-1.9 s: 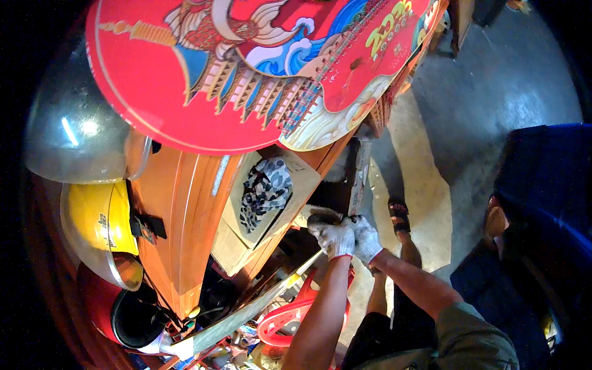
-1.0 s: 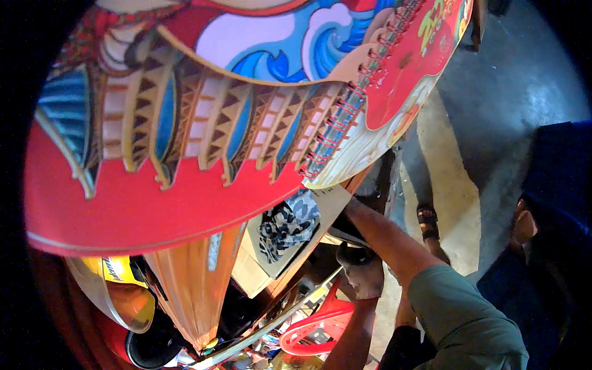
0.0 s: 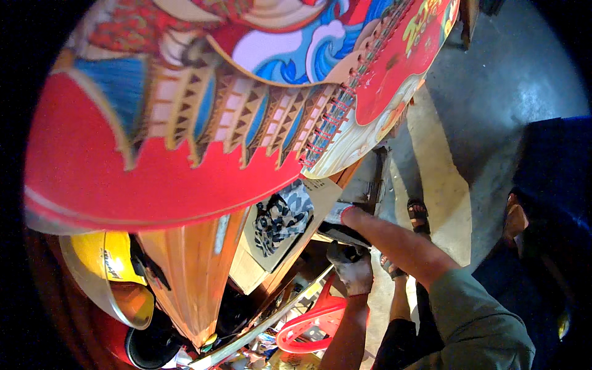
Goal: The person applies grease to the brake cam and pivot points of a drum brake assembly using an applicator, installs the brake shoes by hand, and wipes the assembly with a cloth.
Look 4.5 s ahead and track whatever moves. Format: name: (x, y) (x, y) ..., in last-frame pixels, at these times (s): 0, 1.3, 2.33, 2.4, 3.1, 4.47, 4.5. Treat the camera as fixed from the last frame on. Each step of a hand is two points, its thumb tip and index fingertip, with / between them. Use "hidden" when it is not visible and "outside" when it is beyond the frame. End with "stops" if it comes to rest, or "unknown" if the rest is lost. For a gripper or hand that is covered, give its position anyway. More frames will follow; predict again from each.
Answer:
black grease can: hidden (368, 218) (387, 188) (382, 186) (386, 169) (434, 277) (431, 283)
dark handheld grinder tool: (346, 252) (350, 253) (349, 215) (346, 217) hidden hidden hidden
left hand: (364, 247)/(348, 240) (373, 249)/(343, 240) (366, 219)/(348, 205) (362, 223)/(343, 209) (293, 216)/(291, 209) (393, 254)/(399, 246) (398, 265)/(405, 257)

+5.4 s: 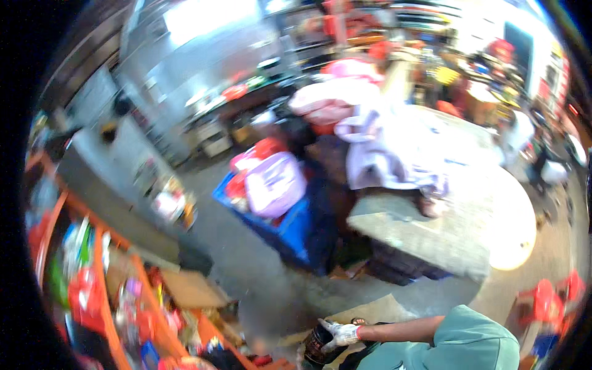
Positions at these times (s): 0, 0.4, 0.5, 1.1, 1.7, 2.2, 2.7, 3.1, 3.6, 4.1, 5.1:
black grease can: (319, 344) (382, 342) (393, 347) (504, 329) (551, 279) (571, 250) (581, 220) (589, 213) (588, 190) (581, 168) (563, 158)
left hand: (318, 347)/(324, 337) (385, 336)/(393, 337) (400, 334)/(406, 341) (520, 315)/(515, 328) (562, 261)/(558, 274) (575, 239)/(573, 247) (586, 209)/(584, 214) unknown
right hand: (324, 349)/(323, 319) (385, 348)/(407, 327) (403, 353)/(424, 336) (515, 333)/(516, 328) (558, 276)/(558, 279) (580, 242)/(578, 251) (588, 215)/(586, 219) unknown

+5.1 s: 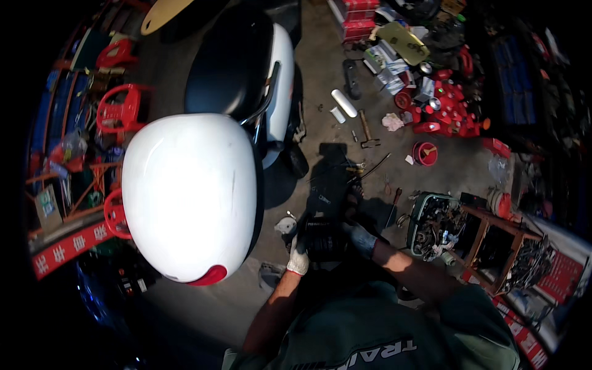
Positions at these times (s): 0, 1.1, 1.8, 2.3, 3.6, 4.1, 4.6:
black grease can: (326, 240) (297, 238) (297, 208) (317, 208) (299, 205) stops
round grease can lid: hidden hidden (307, 199) (326, 205) (325, 180) stops
left hand: (303, 232)/(309, 221) (298, 227)/(303, 216) (291, 207)/(295, 200) (305, 209)/(309, 201) (294, 217)/(294, 213) (309, 217)/(310, 214) (310, 217)/(311, 219)
right hand: (334, 225)/(329, 222) (304, 214)/(307, 217) (298, 192)/(300, 195) (321, 187)/(318, 189) (334, 184)/(333, 182) (318, 218)/(313, 218) (326, 217)/(321, 217)

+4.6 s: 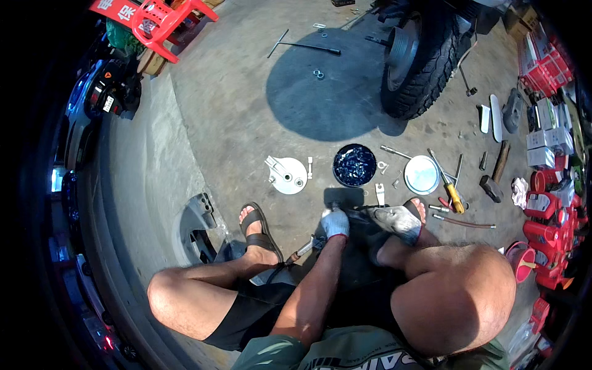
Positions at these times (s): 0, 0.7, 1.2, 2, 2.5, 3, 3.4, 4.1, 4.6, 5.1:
metal brake cam shaft: (310, 167) (310, 167) (310, 167) (310, 167) (310, 168) (311, 168) (316, 167) (349, 170) stops
left hand: (338, 205)/(335, 211) (343, 202)/(341, 203) (344, 204)/(339, 205) (315, 195)/(311, 190) (312, 161)/(307, 158) (303, 157)/(298, 158) (300, 162)/(303, 163) (336, 160)/(338, 163) (337, 156)/(339, 165) (339, 162)/(343, 160)
right hand: (372, 225)/(363, 218) (384, 230)/(375, 228) (402, 255)/(392, 256) (388, 210)/(381, 205) (382, 208)/(374, 199) (359, 183)/(360, 165) (355, 184)/(356, 168) (357, 176)/(353, 162) stops

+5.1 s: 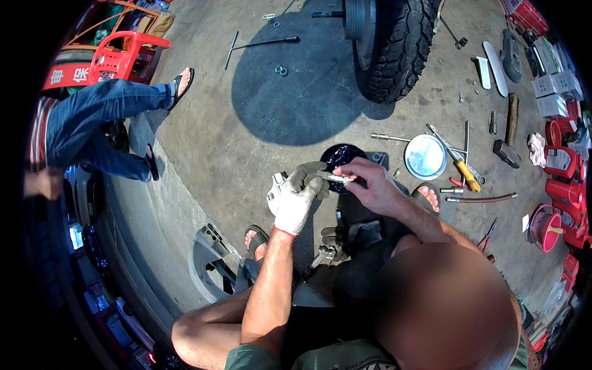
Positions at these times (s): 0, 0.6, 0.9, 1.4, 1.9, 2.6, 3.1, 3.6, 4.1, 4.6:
metal brake cam shaft: (333, 178) (332, 178) (331, 181) (315, 187) (316, 187) (328, 185) (326, 183) (327, 184) stops
left hand: (318, 175)/(323, 170) (315, 175)/(321, 173) (313, 176)/(318, 176) (297, 180)/(300, 182) (300, 181)/(302, 183) (312, 178)/(314, 183) (310, 176)/(316, 178) (312, 176)/(313, 177) (314, 178)/(317, 176) (313, 176)/(315, 184)
right hand: (347, 184)/(338, 172) (346, 186)/(336, 173) (344, 185)/(334, 178) (353, 182)/(341, 167) (353, 183)/(345, 170) (338, 187)/(328, 181) (342, 186)/(327, 177) (340, 187)/(326, 179) (339, 190)/(328, 178) (339, 193)/(327, 182)

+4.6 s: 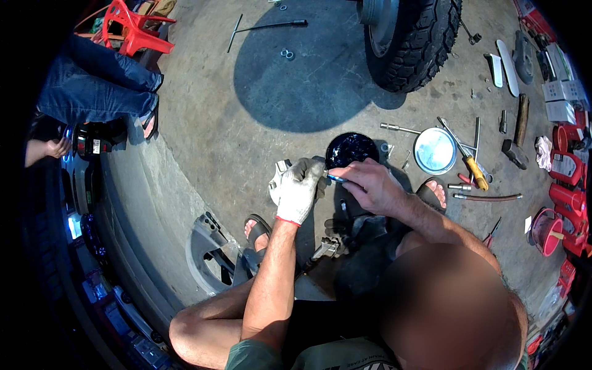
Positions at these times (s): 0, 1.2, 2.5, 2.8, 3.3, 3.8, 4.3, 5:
metal brake cam shaft: (336, 178) (335, 175) (323, 176) (323, 174) (328, 172) (332, 171) (334, 174) (334, 177)
left hand: (319, 165)/(320, 174) (319, 167)/(323, 166) (306, 168)/(309, 170) (306, 167)/(308, 170) (308, 163)/(313, 170) (315, 167)/(321, 165) (316, 167)/(318, 170) (314, 165)/(318, 169)
right hand: (346, 185)/(334, 172) (347, 184)/(334, 168) (365, 175)/(353, 157) (360, 177)/(350, 159) (346, 181)/(334, 169) (347, 177)/(337, 167) (346, 177)/(337, 168) (345, 183)/(337, 171)

